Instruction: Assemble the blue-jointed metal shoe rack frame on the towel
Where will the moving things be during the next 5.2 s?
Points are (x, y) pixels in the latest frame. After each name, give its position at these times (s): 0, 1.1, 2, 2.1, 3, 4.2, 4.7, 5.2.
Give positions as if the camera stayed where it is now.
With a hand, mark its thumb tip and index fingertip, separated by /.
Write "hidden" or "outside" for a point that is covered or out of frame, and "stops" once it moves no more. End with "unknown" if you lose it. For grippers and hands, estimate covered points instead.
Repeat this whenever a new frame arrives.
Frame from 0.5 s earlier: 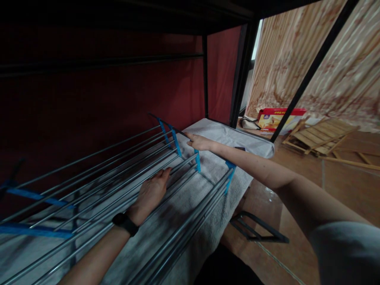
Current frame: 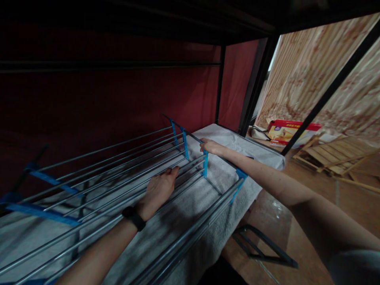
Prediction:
metal shoe rack frame with blue joints: hidden (147, 195) (148, 192) (146, 189) (144, 203) (137, 206) (139, 205) (140, 207)
silver metal rod: (145, 192) (143, 194) (145, 192) (144, 188) (131, 192) (133, 196) (131, 197) (130, 197)
left hand: (174, 175)/(178, 169) (174, 172)/(177, 167) (177, 170)/(180, 167) (178, 168)/(181, 167) (142, 183)/(141, 179) outside outside/(1, 263) outside

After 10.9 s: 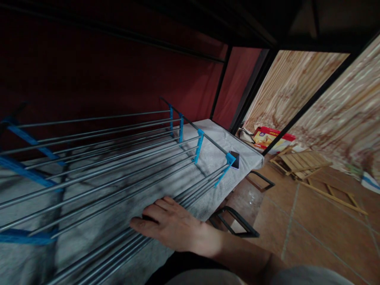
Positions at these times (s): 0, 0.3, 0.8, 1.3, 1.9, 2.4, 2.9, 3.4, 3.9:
metal shoe rack frame with blue joints: (128, 174) (129, 173) (129, 174) (122, 190) (109, 199) (111, 198) (107, 205) (111, 197) (122, 190)
silver metal rod: (151, 219) (152, 219) (155, 217) (170, 208) (167, 210) (167, 209) (163, 212) (166, 210) (168, 211)
right hand: (147, 229)/(133, 224) (150, 229)/(135, 224) (151, 229)/(138, 225) (162, 222)/(140, 225) (163, 226)/(141, 228) (158, 229)/(142, 228) (134, 258)/(118, 247) (132, 245)/(107, 252) (135, 242)/(108, 249)

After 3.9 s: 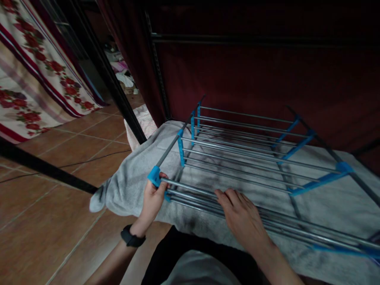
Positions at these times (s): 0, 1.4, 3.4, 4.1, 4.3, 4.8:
metal shoe rack frame with blue joints: (237, 166) (236, 166) (254, 163) (260, 166) (264, 166) (260, 166)
silver metal rod: (246, 207) (246, 206) (245, 206) (247, 199) (249, 200) (248, 204)
left hand: (167, 180)/(165, 177) (169, 176)/(169, 183) (249, 237)/(266, 231) (289, 227)/(292, 221) (289, 224)/(293, 218) (285, 223)/(292, 217)
right hand: (228, 205)/(216, 193) (232, 208)/(220, 197) (360, 270)/(371, 262) (349, 242)/(348, 236) (353, 242)/(348, 241) (353, 243)/(345, 236)

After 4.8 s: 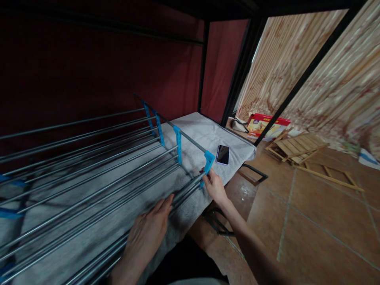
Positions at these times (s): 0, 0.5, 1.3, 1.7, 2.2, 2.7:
metal shoe rack frame with blue joints: (116, 182) (110, 192) (102, 207) (98, 207) (90, 211) (90, 215)
silver metal rod: (142, 222) (139, 229) (148, 227) stops
left hand: (167, 209)/(172, 196) (171, 208)/(176, 195) outside outside outside outside
right hand: (204, 176)/(201, 174) (202, 179)/(200, 174) outside outside outside outside

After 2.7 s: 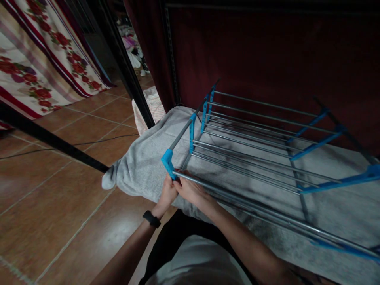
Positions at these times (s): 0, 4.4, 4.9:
metal shoe rack frame with blue joints: (243, 162) hidden (249, 156)
silver metal rod: (252, 204) (238, 172) (250, 193)
right hand: (175, 182)/(176, 175) (237, 173)/(242, 172) (221, 192)/(229, 184)

